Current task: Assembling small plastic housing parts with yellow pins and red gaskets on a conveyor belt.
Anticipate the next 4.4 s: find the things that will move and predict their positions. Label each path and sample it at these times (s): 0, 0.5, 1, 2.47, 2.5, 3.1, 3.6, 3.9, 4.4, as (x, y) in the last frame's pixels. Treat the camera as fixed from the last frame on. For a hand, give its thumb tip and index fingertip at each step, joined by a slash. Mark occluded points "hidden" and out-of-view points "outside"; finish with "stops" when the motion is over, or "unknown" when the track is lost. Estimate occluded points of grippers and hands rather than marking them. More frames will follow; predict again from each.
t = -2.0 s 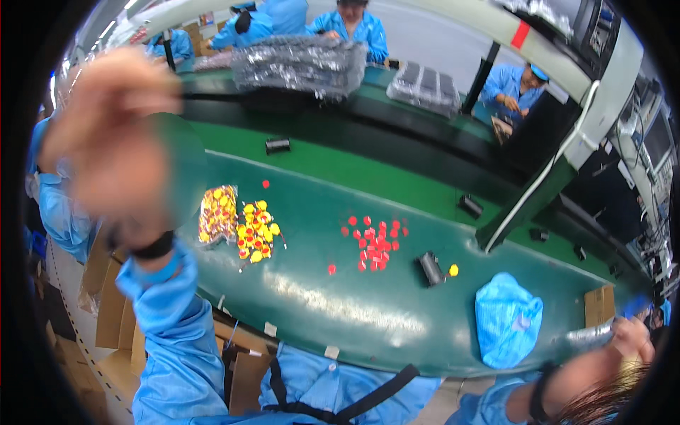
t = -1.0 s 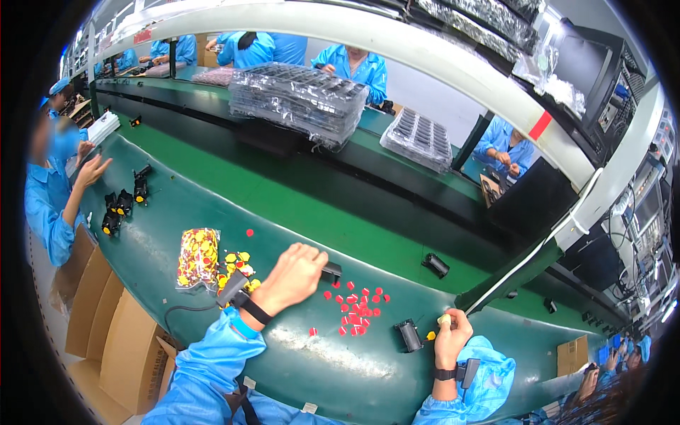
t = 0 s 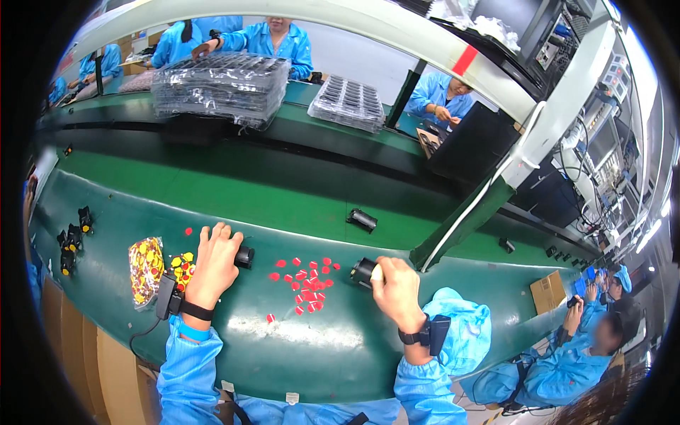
black plastic housing: (362, 220) (362, 220) (362, 220) (362, 220) (362, 220) (362, 220) (321, 210) (380, 313) (362, 313)
yellow cap with wire: hidden hidden hidden (331, 304) (331, 304) (387, 276) (394, 275) (402, 287) (395, 276)
left hand: (223, 259)/(238, 237) (189, 247)/(185, 241) (204, 283)/(202, 278) (312, 313)/(317, 316) (311, 313)/(315, 315) (299, 286)/(289, 282) (279, 210)/(292, 197) (339, 309)/(339, 295) (344, 328)/(342, 327)
right hand: (377, 273)/(380, 263) (369, 279)/(369, 270) (379, 276)/(380, 267) (323, 313)/(319, 313) (324, 313)/(320, 314) (361, 278)/(361, 287) (361, 277)/(360, 282) (363, 290)/(360, 288) (367, 286)/(366, 286)

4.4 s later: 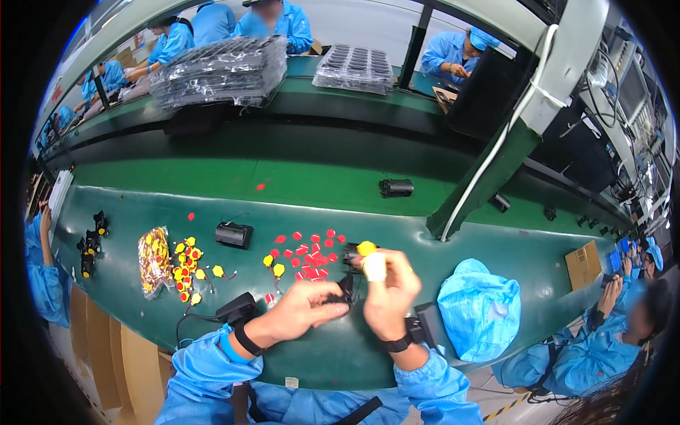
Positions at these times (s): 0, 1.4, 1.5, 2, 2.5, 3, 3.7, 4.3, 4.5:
black plastic housing: (341, 294) (309, 280) (307, 279) (308, 301) (236, 168) (170, 171) stops
yellow cap with wire: (367, 249) (306, 296) (304, 296) (297, 323) (206, 236) (168, 183) stops
yellow cap with wire: (218, 271) (218, 271) (218, 271) (218, 271) (218, 271) hidden hidden (337, 282) (334, 280)
left hand: (346, 309)/(345, 307) (323, 291)/(324, 295) (320, 291)/(323, 293) (324, 297)/(327, 302) (248, 173)/(243, 171) (217, 279)/(218, 270) (328, 299)/(331, 287) (329, 293)/(333, 298) (330, 291)/(332, 294)
right hand: (370, 260)/(370, 261) (332, 298)/(338, 272) (330, 297)/(337, 262) (325, 307)/(330, 265) (350, 272)/(357, 244) (336, 289)/(340, 272) (333, 294)/(329, 296) (347, 286)/(338, 287) (345, 283)/(337, 286)

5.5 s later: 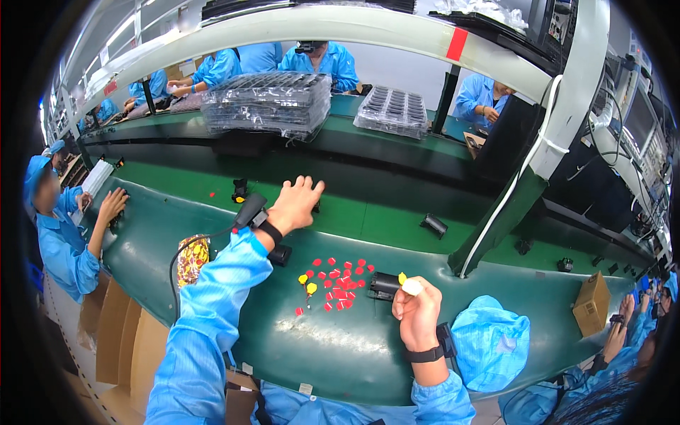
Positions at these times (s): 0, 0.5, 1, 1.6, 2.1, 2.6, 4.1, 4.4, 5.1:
black plastic housing: (309, 204) (383, 302) (369, 305) (348, 271) (348, 276) (343, 270) (257, 193) stops
yellow cap with wire: (403, 278) (389, 286) (389, 278) (357, 305) (359, 306) (355, 300) (260, 202) stops
yellow cap with wire: (303, 278) (303, 278) (303, 278) (303, 278) (303, 278) (303, 278) hidden hidden (356, 311)
left hand: (305, 204)/(318, 185) (374, 319)/(374, 325) (380, 350)/(379, 345) (364, 297)/(359, 315) (364, 307)/(359, 319) (362, 308)/(364, 314) (306, 291)/(303, 279) (316, 280)/(322, 265) (362, 316)/(354, 316)
right hand: (411, 284)/(405, 290) (391, 296)/(388, 290) (392, 289)/(388, 288) (369, 317)/(372, 318) (372, 315)/(374, 318) (357, 319)/(367, 286) (373, 301)/(374, 292) (377, 303)/(377, 298) (359, 322)/(362, 312)

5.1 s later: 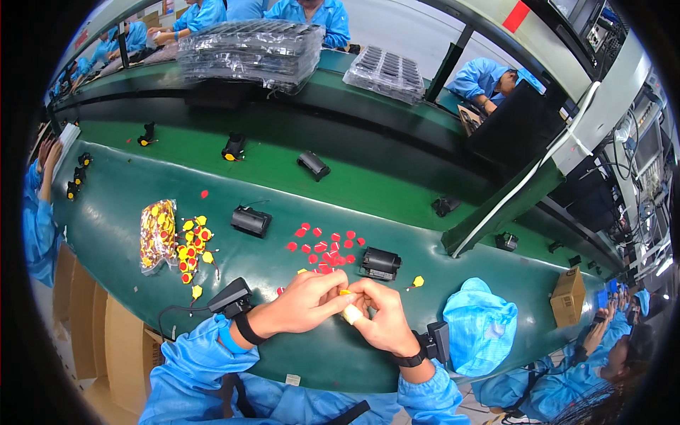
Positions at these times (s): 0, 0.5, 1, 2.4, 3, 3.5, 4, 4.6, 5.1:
black plastic housing: (312, 165) (312, 165) (312, 165) (383, 277) (382, 305) (366, 280) (365, 278) (358, 274) (366, 284)
yellow cap with wire: (345, 293) (351, 288) (354, 287) (397, 277) (385, 264) (354, 291) (355, 290) (357, 302) (356, 298)
left hand: (351, 299)/(342, 298) (342, 283)/(350, 295) (345, 290)/(347, 299) (356, 268)/(358, 244) (366, 317)/(364, 311) (351, 281)/(336, 293) (351, 284)/(334, 294) (346, 273)/(333, 289) (355, 293)/(335, 302)
right hand: (347, 305)/(350, 293) (356, 295)/(351, 290) (365, 287)/(358, 295) (393, 284)/(394, 275) (386, 273)/(385, 274) (360, 297)/(361, 297) (361, 296)/(361, 297) (365, 311)/(365, 308) (363, 303)/(364, 305)

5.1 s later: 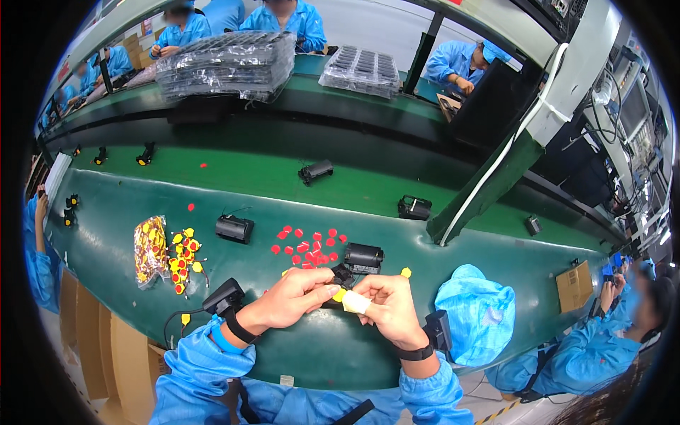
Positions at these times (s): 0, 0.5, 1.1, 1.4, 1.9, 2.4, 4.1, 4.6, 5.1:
black plastic housing: (343, 278) (340, 286) (340, 284) (336, 298) (183, 156) (150, 157) stops
yellow cap with wire: (339, 294) (333, 303) hidden hidden hidden (132, 158) stops
yellow cap with wire: hidden hidden hidden hidden hidden hidden (329, 276) (324, 290) (324, 277)
left hand: (337, 289)/(320, 300) (333, 296)/(332, 305) (338, 293)/(341, 290) (334, 297)/(339, 292) (221, 159)/(215, 158) (190, 248)/(187, 240) (238, 284)/(234, 284) (317, 298)/(317, 297) (317, 282)/(320, 286)
right hand: (347, 299)/(349, 301) (333, 298)/(343, 266) (329, 298)/(341, 277) (329, 302)/(348, 284) (347, 276)/(363, 242) (349, 280)/(355, 259) (326, 280)/(329, 272) (335, 290)/(331, 280) (323, 289)/(323, 271)

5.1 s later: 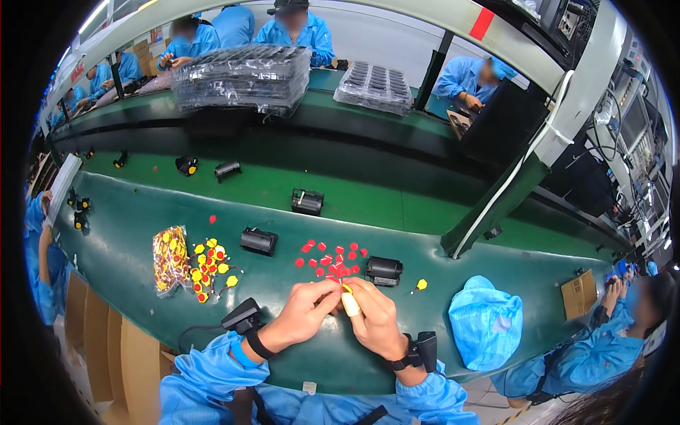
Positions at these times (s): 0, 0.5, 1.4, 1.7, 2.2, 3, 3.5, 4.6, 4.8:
black plastic housing: (227, 170) (227, 170) (227, 170) (191, 170) (354, 324) (355, 288) (355, 280) (359, 294) (364, 298)
yellow cap with wire: (346, 289) (345, 293) (386, 268) (364, 271) (370, 288) (396, 276) (349, 294) (346, 307) (346, 308)
left hand: (340, 293)/(343, 297) (340, 295)/(341, 303) (244, 198)/(244, 194) (191, 180)/(193, 166) (353, 305)/(355, 322) (346, 293)/(333, 303) (342, 300)/(349, 298) (346, 297)/(341, 305) (345, 295)/(342, 302)
right hand: (346, 300)/(346, 283) (347, 298)/(342, 297) (397, 271)/(394, 282) (371, 274)/(372, 283) (372, 295)/(372, 285) (397, 287)/(395, 283) (356, 303)/(355, 304) (341, 305)/(358, 286) (342, 306)/(359, 286)

